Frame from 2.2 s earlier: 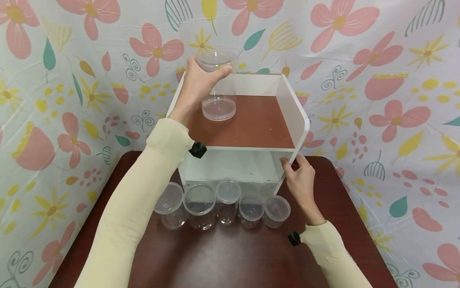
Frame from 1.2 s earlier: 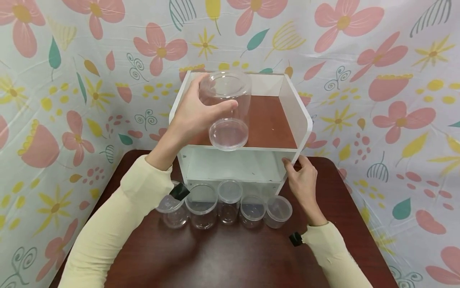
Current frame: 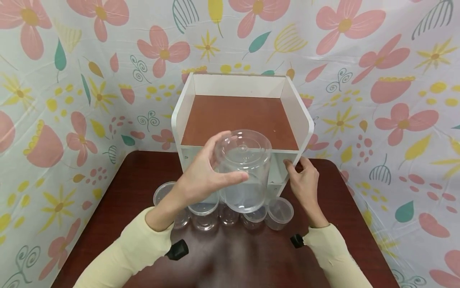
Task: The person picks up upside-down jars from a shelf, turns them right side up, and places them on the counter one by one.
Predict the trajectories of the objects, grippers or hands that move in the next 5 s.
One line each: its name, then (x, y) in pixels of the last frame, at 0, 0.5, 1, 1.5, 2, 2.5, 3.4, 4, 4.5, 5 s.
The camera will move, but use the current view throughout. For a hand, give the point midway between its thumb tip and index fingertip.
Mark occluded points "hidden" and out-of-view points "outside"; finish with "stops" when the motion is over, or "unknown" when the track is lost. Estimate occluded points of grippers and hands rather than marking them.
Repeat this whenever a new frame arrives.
tall clear plastic jar with lid: (244, 171) (249, 192) (253, 198) (256, 202) (256, 200) (253, 195) (254, 194) (256, 194) (258, 198) (271, 199)
left hand: (245, 153) (254, 174) (258, 179) (260, 183) (257, 183) (250, 178) (247, 175) (245, 175) (237, 174) (215, 167)
right hand: (295, 160) (295, 160) (295, 160) (295, 160) (298, 164) (304, 181) unknown

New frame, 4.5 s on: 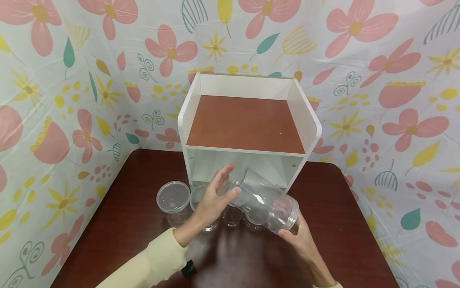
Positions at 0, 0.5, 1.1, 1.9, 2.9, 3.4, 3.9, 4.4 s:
tall clear plastic jar with lid: (262, 201) (276, 202) (298, 202) (315, 204) (336, 198) (337, 198) (332, 202) (324, 207)
left hand: (242, 176) (220, 168) (196, 165) (199, 151) stops
right hand: (287, 214) (298, 212) (323, 210) (348, 206) (375, 195) (367, 193) (358, 195) (345, 198)

